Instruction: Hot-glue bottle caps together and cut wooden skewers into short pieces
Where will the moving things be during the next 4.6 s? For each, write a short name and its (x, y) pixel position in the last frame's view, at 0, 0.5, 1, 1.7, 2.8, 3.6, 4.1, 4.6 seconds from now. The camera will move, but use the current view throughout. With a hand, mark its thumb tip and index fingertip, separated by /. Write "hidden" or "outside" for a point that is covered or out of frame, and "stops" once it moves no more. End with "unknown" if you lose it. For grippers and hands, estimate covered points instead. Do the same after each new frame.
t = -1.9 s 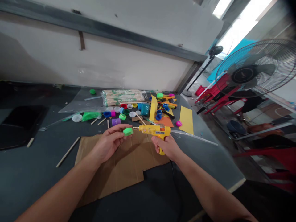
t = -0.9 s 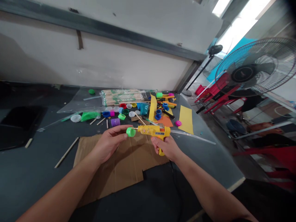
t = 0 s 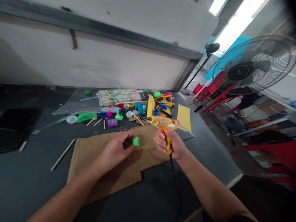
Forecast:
yellow hot glue gun: (165, 126) (166, 126) (165, 127) (161, 128) (157, 147) stops
green bottle cap: (136, 141) (132, 143) (119, 143) (119, 143) (119, 143) (126, 156) (122, 167) (124, 165)
brown cardboard sheet: (119, 162) (119, 162) (119, 162) (119, 162) (116, 174) (116, 177) (116, 176) (118, 174)
left hand: (133, 146)/(137, 140) (128, 145)/(134, 139) (117, 136)/(119, 132) (117, 140)/(121, 132) (117, 140)/(122, 133) (103, 154)/(107, 157) (107, 162)/(118, 158) (124, 170)/(130, 167)
right hand: (168, 129)/(164, 139) (167, 130)/(163, 138) (165, 130)/(162, 139) (161, 128)/(155, 131) (125, 157)/(134, 140) (126, 163)/(128, 150) (126, 178)/(125, 144) (128, 173)/(127, 144)

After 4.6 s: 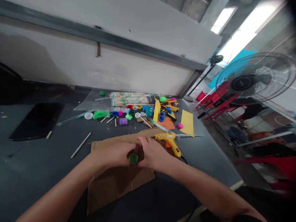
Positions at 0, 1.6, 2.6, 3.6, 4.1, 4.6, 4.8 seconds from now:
green bottle cap: (133, 158) (132, 157) (131, 145) (110, 139) (122, 139) (131, 140) (131, 140)
green bottle cap: (129, 117) (147, 157) (142, 145) (129, 137) (134, 137) (139, 137) (141, 137)
brown cardboard sheet: (129, 165) (129, 166) (127, 156) stops
left hand: (135, 162)/(139, 160) (131, 160)/(130, 156) unknown
right hand: (136, 166)/(136, 140) (135, 167)/(138, 154) (132, 152)/(136, 136) (117, 148)/(122, 131) (120, 144)/(122, 137) (129, 147)/(132, 134) (130, 148)/(135, 129)

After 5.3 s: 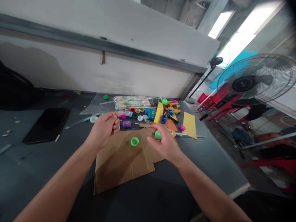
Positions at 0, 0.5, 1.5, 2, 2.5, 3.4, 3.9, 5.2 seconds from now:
yellow hot glue gun: (172, 134) (172, 134) (172, 134) (172, 134) (172, 134) (174, 127) (161, 132) (155, 135)
green bottle cap: (158, 134) (171, 132) (163, 143) (167, 136) (158, 146) (126, 125) (125, 139) (128, 140)
left hand: (120, 116)/(120, 117) (113, 116)/(111, 112) (148, 131)/(151, 135) (161, 148)/(158, 154) (160, 144)/(158, 151) (126, 125)/(124, 123) (126, 141)/(125, 135) (127, 142)/(128, 136)
right hand: (150, 138)/(150, 128) (164, 131)/(164, 125) (149, 147)/(152, 138) (161, 141)/(159, 135) (154, 156)/(153, 144) (169, 136)/(169, 137) (158, 140)/(154, 142) (149, 145)/(152, 149)

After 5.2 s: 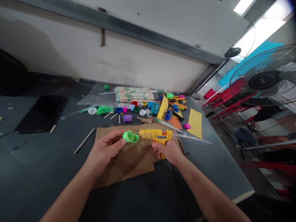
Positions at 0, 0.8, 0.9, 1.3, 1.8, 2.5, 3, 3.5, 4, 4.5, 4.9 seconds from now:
green bottle cap: (128, 136) (128, 136) (127, 135) (127, 134) (127, 129) (128, 127) (128, 126) (129, 127) (131, 129) stops
left hand: (127, 139)/(128, 132) (127, 140)/(128, 131) (126, 139)/(127, 129) (127, 139)/(127, 129) (127, 134)/(126, 125) (129, 131)/(128, 122) (129, 131)/(128, 122) (129, 132)/(128, 123) (131, 134)/(131, 124) stops
right hand: (151, 144)/(154, 147) (151, 144)/(156, 151) (150, 145)/(157, 152) (149, 145)/(157, 153) (148, 141)/(153, 147) (149, 139)/(155, 145) (149, 139)/(154, 146) (147, 141)/(154, 149) (148, 140)/(155, 149) (150, 137)/(157, 147) (150, 137)/(156, 145)

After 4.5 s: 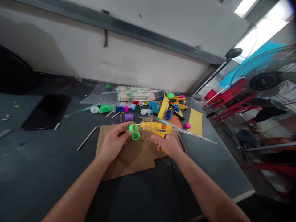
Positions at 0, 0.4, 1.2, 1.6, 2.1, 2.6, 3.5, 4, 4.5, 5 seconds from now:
yellow hot glue gun: (159, 129) (159, 129) (162, 128) (175, 128) (172, 132) stops
right hand: (151, 136)/(157, 145) (151, 135)/(157, 144) (166, 132)/(158, 131) (174, 136)/(172, 131) (173, 136)/(174, 134) (144, 145)/(151, 132) (137, 140)/(140, 132) (139, 138)/(140, 131) stops

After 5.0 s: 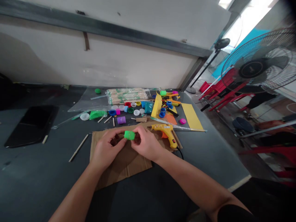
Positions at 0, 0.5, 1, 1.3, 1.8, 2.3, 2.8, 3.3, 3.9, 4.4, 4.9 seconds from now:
left hand: (126, 138)/(125, 131) (126, 138)/(125, 131) (126, 138)/(126, 132) (126, 139)/(126, 133) (124, 137)/(125, 130) (123, 137)/(125, 131) (123, 137)/(125, 132) (128, 136)/(124, 129) (128, 136)/(123, 126) (129, 138)/(125, 126) (130, 138)/(128, 129)
right hand: (134, 141)/(133, 136) (133, 141)/(132, 136) (132, 141)/(131, 136) (132, 141)/(131, 136) (131, 140)/(131, 133) (130, 141)/(130, 135) (130, 141)/(129, 135) (132, 138)/(132, 133) (132, 138)/(133, 128) (131, 139)/(130, 130) (132, 138)/(133, 125)

